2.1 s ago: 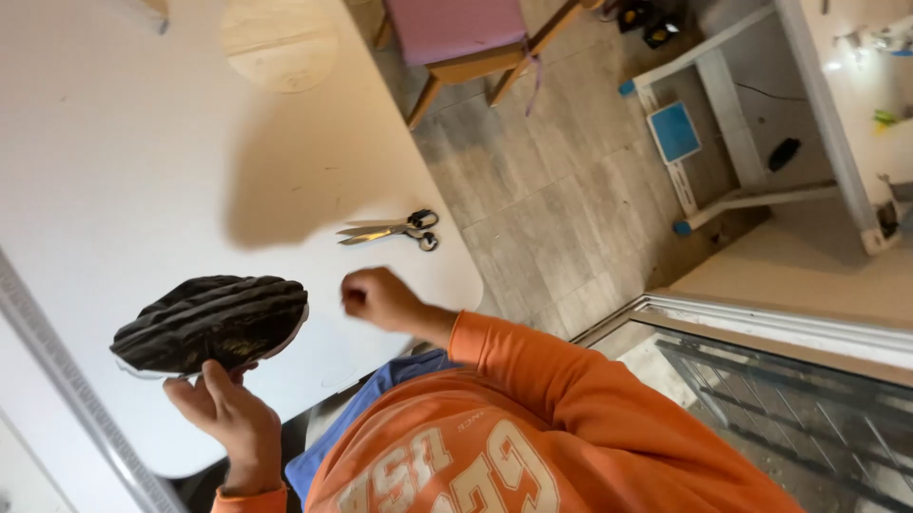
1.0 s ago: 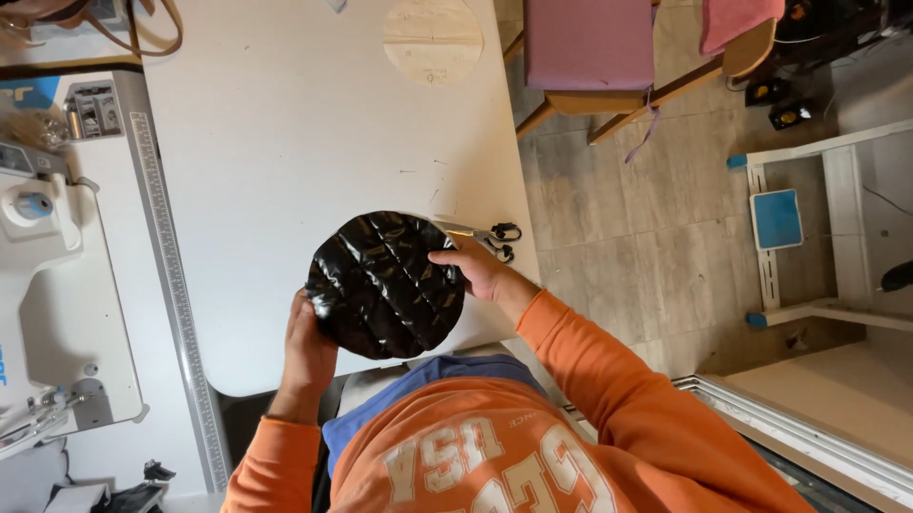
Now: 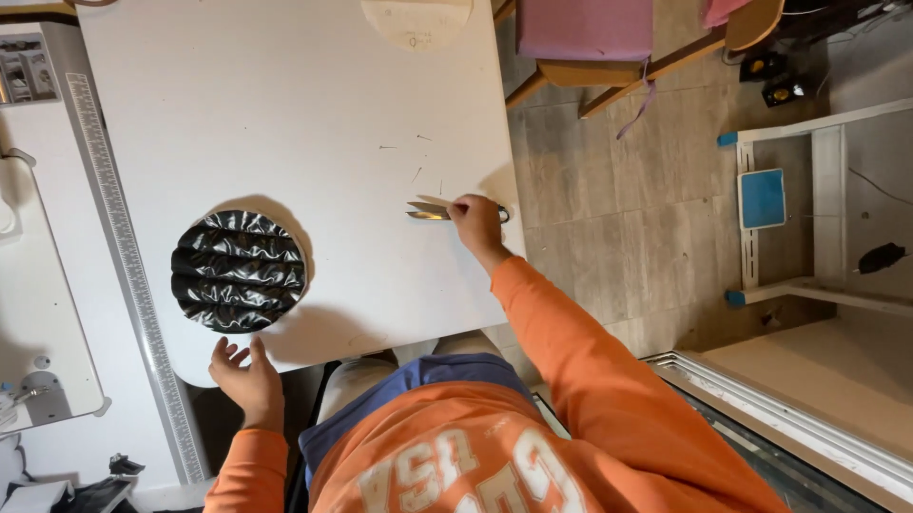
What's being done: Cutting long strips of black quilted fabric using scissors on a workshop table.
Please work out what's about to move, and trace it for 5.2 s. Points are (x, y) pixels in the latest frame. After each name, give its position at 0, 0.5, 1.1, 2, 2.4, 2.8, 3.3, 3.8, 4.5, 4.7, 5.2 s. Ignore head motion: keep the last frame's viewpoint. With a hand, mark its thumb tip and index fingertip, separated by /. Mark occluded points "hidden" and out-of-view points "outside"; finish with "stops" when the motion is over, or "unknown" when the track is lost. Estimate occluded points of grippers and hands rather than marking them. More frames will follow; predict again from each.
small sewing pin: (441, 187) hidden hidden hidden hidden (380, 233) (372, 250) (354, 266) (323, 299) (322, 306) hidden
small sewing pin: (418, 172) (418, 172) (418, 172) (418, 172) (418, 172) (418, 172) (418, 172) (418, 172) (394, 206) (386, 217) (361, 252)
left hand: (255, 340)/(221, 341) (276, 327)/(253, 314) (326, 269)/(323, 258) (333, 289)/(328, 280) (330, 294)/(325, 284) (351, 263)/(356, 253) (353, 264)/(355, 261) (347, 266)/(351, 269) (321, 305)/(328, 306) (313, 310)/(318, 319) (349, 255)/(355, 258)
right hand: (450, 207)/(450, 206) (438, 193)/(438, 203) (448, 203)/(446, 208) (449, 196)/(442, 201) (448, 197)/(443, 202) (373, 242)/(371, 243) (371, 261)/(370, 259) (377, 273)/(367, 266) (421, 174)/(423, 176) (421, 183)/(420, 186) (362, 256)/(362, 255)

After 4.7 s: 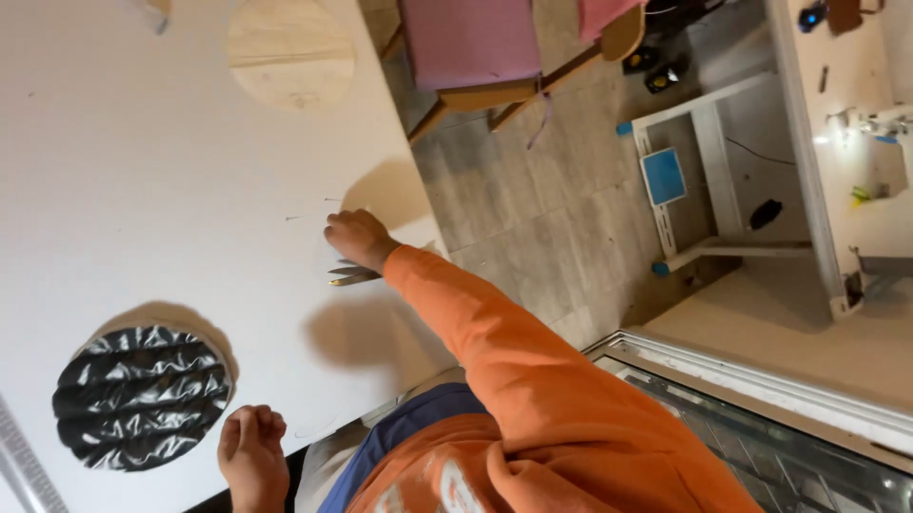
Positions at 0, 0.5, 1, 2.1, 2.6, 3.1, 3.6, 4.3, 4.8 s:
small sewing pin: (306, 295) (283, 345) (301, 348) (298, 348) hidden hidden hidden hidden hidden
small sewing pin: (331, 200) (331, 200) (331, 200) (331, 200) (331, 200) hidden hidden (279, 270) (290, 351)
left hand: (247, 408)/(254, 418) (272, 346)/(279, 349) (289, 346)/(296, 348) (301, 348)/(314, 348) (305, 348)/(315, 350) (286, 395)/(297, 391) (287, 390)/(297, 384) (270, 372)/(280, 366) (295, 356)/(306, 364)
right hand: (343, 238)/(343, 241) (285, 348)/(286, 347) (308, 347)/(306, 351) (303, 350)/(302, 350) (304, 328)/(304, 321) (338, 198)/(342, 200) (338, 193)/(337, 198) (292, 266)/(287, 271) (291, 343)/(290, 349)

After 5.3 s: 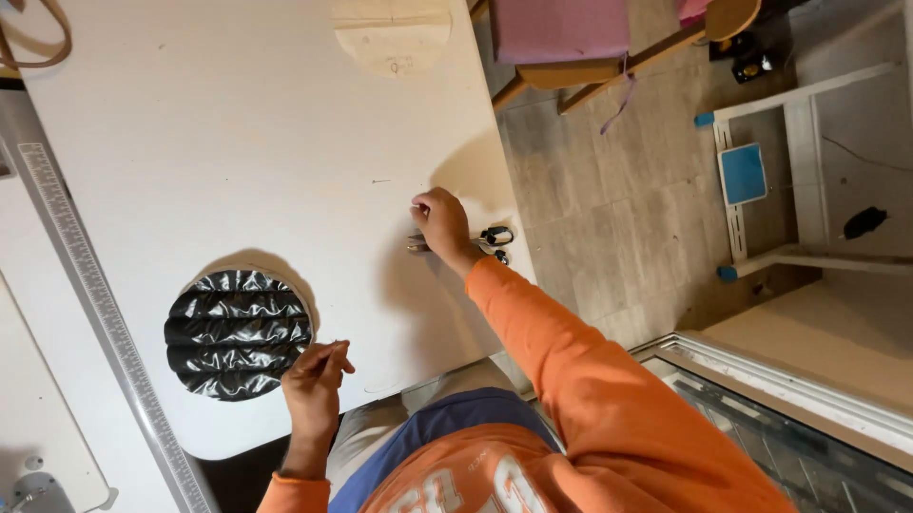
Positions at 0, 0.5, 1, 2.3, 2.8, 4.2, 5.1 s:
small sewing pin: (379, 181) (381, 246) (384, 347) hidden hidden hidden hidden
left hand: (342, 349)/(348, 349) (316, 375)/(321, 374) (357, 341)/(364, 339) (841, 315)/(837, 318) outside outside (864, 243)/(861, 247)
right hand: (416, 207)/(413, 208) (388, 186)/(380, 194) (377, 345)/(382, 349) (900, 330)/(908, 327) outside outside (888, 245)/(881, 249)

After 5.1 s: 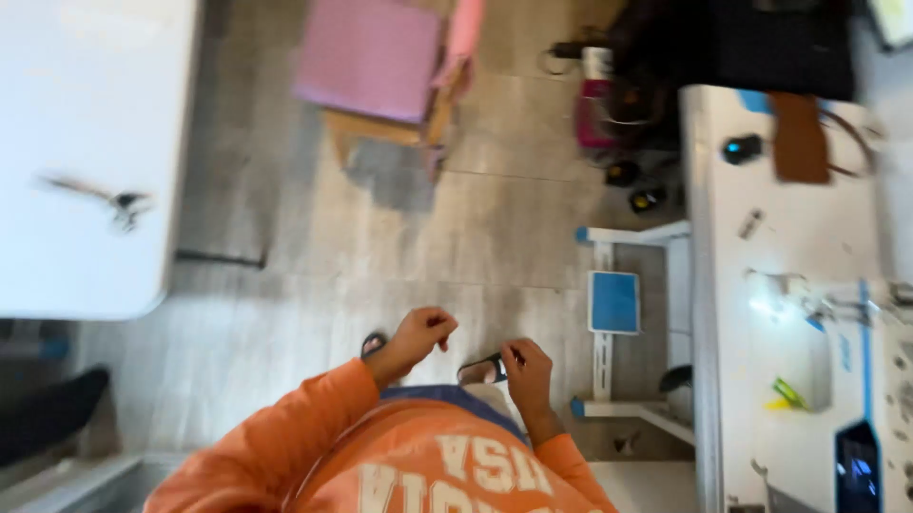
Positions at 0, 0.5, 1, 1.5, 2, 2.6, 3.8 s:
round black quilted fabric piece: hidden outside outside outside outside outside (150, 68)
left hand: (455, 325)/(456, 332) (250, 293)/(261, 296) (55, 288)/(68, 291) outside outside outside (119, 85)/(115, 88)
right hand: (503, 345)/(503, 350) (363, 276)/(368, 283) (171, 247)/(179, 248) (82, 251)/(91, 257) (87, 272)/(95, 276) (102, 275)/(111, 279) (359, 188)/(360, 195)

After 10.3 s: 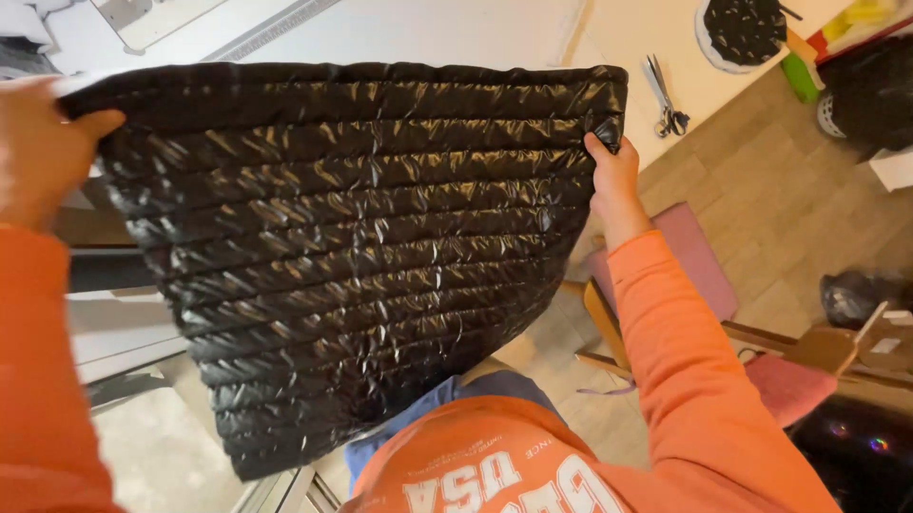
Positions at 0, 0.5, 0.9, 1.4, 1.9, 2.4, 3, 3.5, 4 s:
large black quilted fabric panel: (364, 235) (365, 147) (366, 179) (366, 179) (366, 179) (366, 179) (366, 198) (347, 192) (372, 206)
right hand: (589, 133)/(592, 134) (526, 70)/(553, 54) (483, 265)/(493, 229) (477, 349)/(489, 335) (460, 386)/(467, 378) (488, 358)/(492, 351) (469, 338)/(471, 341) (412, 291)/(408, 295) (370, 262)/(394, 235)

